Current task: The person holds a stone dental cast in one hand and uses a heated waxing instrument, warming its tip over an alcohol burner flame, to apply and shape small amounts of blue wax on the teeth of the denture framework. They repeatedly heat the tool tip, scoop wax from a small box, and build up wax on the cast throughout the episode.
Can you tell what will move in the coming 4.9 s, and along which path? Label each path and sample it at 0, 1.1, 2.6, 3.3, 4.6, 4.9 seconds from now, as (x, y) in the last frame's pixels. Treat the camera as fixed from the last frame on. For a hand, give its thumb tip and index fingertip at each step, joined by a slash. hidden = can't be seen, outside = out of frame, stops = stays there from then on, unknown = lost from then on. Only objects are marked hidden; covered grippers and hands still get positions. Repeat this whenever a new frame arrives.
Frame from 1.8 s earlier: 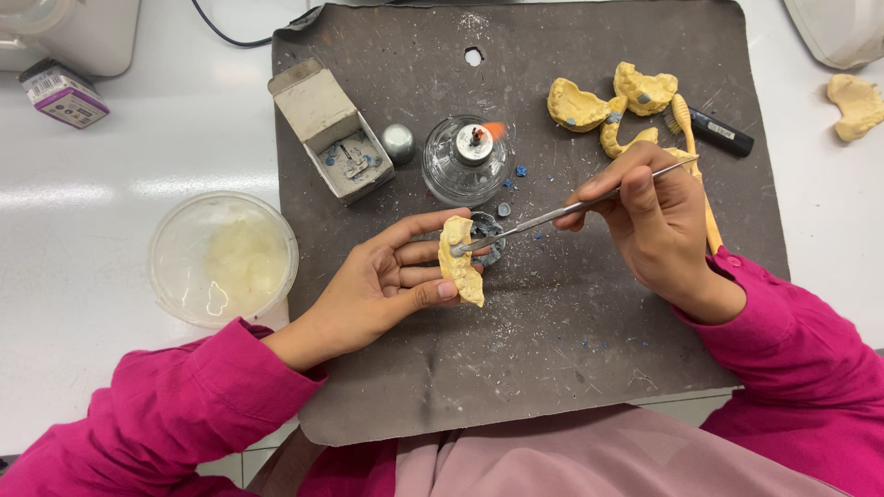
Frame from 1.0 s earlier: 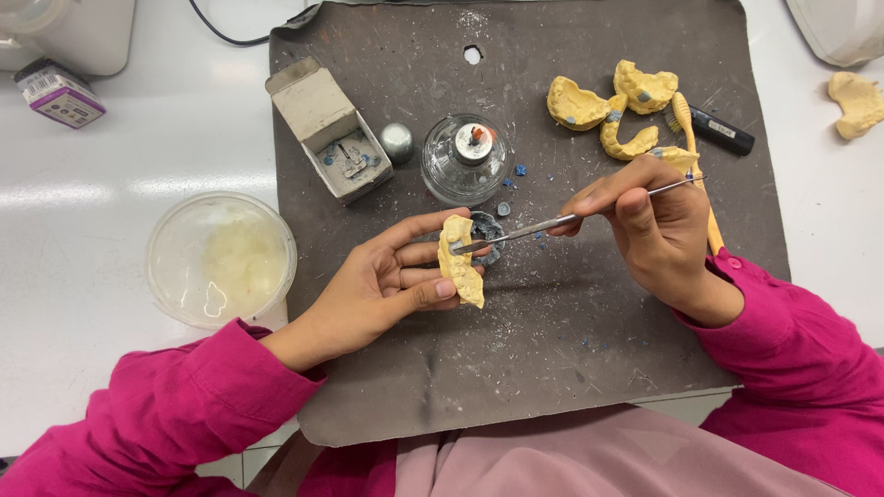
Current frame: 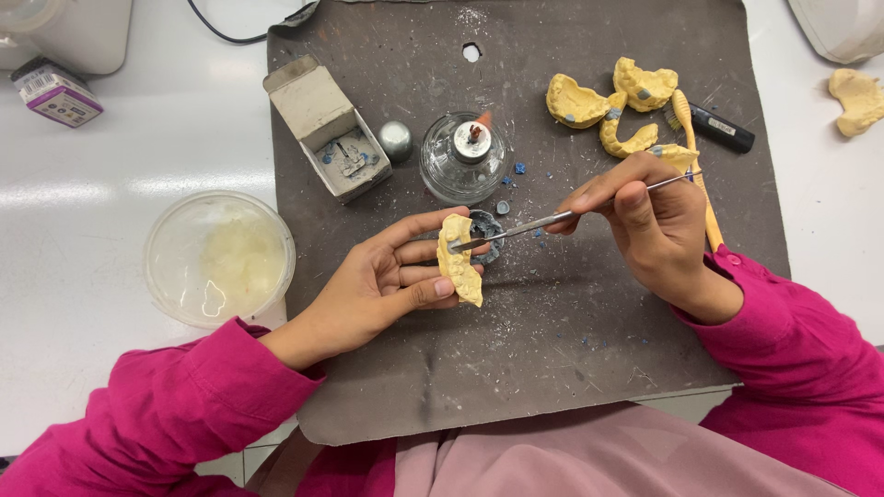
yellow partial dental cast: (459, 258) (458, 258) (454, 255) (444, 244) (430, 237) (434, 240)
metal wax spatula: (570, 213) (573, 207) (597, 157) (580, 130) (587, 155) (592, 157)
left hand: (449, 283)/(465, 213) (446, 284)/(464, 210) (439, 272)/(460, 206) (411, 241)/(459, 207) (432, 249)/(445, 211) (432, 253)/(449, 208)
right hand: (634, 196)/(591, 200) (641, 185)/(595, 195) (672, 141)/(622, 158) (652, 114)/(606, 125) (642, 120)/(604, 145) (643, 114)/(610, 148)

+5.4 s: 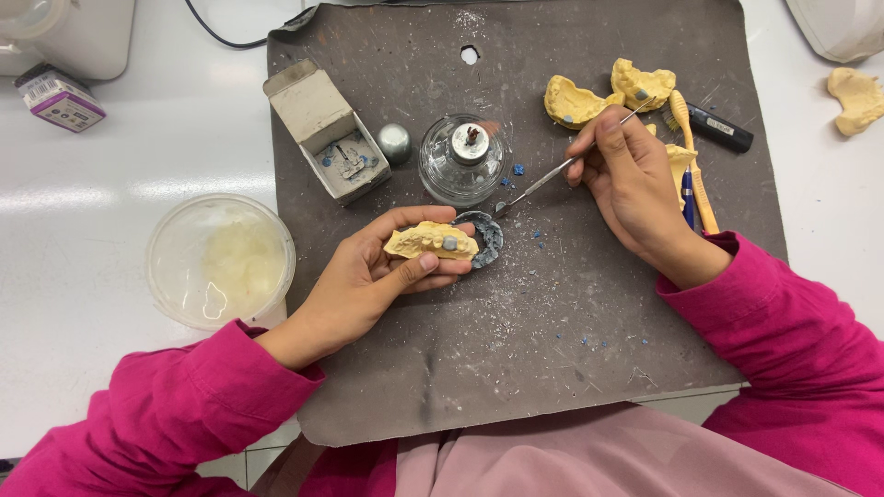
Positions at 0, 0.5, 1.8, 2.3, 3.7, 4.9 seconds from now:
metal wax spatula: (575, 157) (563, 165) (577, 171) (572, 201) (575, 203) (578, 205)
right hand: (614, 121)/(586, 145) (600, 125)/(575, 150) (648, 136)/(602, 163) (633, 171)/(592, 185) (634, 181)/(591, 193) (638, 183)/(594, 194)

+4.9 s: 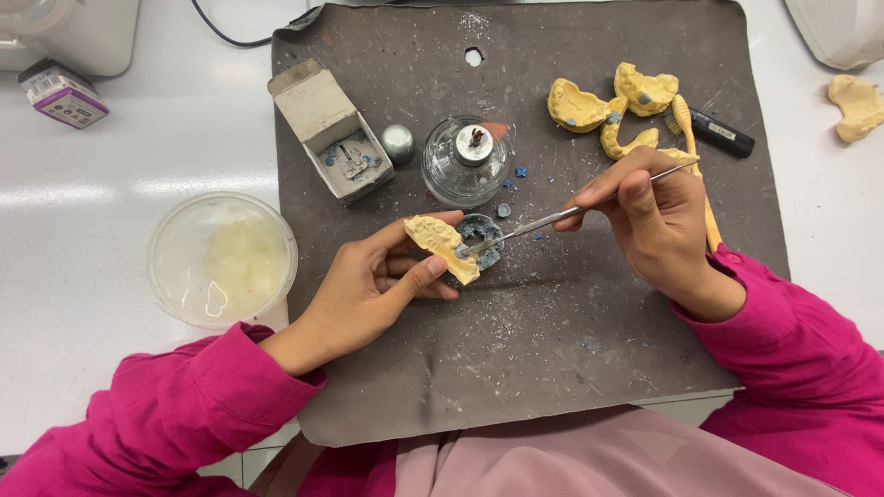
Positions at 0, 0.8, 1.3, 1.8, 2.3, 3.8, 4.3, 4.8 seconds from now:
metal wax spatula: (580, 208) (579, 213) (579, 214) (579, 216) (588, 216) (564, 226) (561, 214) (561, 216)
left hand: (440, 263)/(458, 218) (441, 265)/(460, 220) (441, 263)/(460, 220) (440, 265)/(462, 224) (441, 263)/(462, 224) (431, 265)/(462, 235) stops
right hand: (640, 187)/(596, 198) (641, 189)/(596, 200) (644, 194)/(595, 202) (644, 194)/(596, 204) (655, 200)/(604, 206) (624, 200)/(586, 212) (622, 179)/(583, 200) (625, 185)/(582, 202)

